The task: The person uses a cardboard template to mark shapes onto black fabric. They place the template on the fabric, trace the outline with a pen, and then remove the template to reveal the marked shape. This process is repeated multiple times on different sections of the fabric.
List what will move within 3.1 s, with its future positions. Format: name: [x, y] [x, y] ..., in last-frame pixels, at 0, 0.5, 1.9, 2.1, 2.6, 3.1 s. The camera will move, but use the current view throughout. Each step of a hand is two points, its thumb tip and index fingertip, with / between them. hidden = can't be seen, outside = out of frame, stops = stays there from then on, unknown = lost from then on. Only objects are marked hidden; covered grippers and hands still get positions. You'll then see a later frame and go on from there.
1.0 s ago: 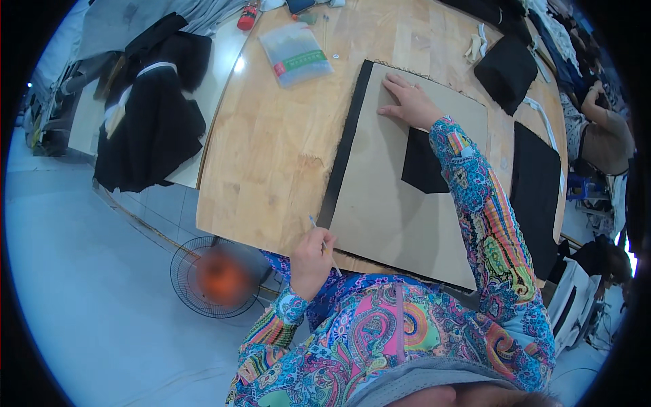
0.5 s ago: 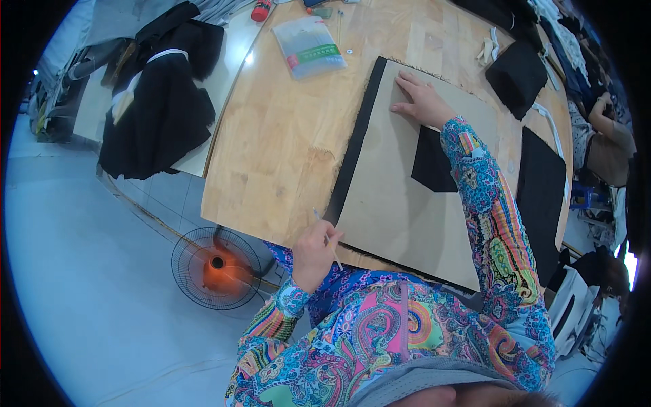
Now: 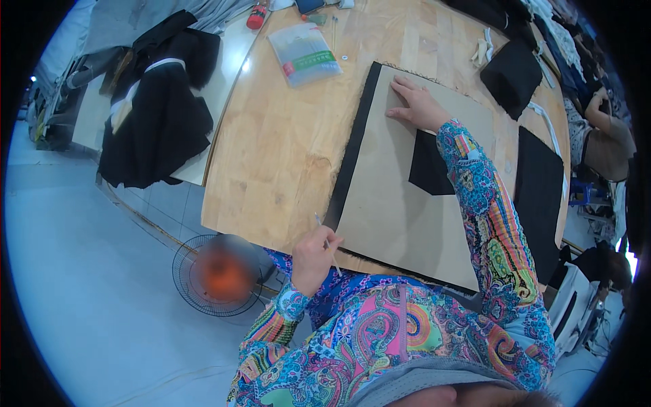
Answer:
thin marking pen: [328, 244] [326, 246] [323, 245] [346, 215] [382, 162] [374, 160]
left hand: [341, 240]/[331, 240] [338, 240]/[329, 241] [333, 239]/[324, 237] [357, 220]/[352, 207] [382, 177]/[384, 157] [374, 174]/[378, 156]

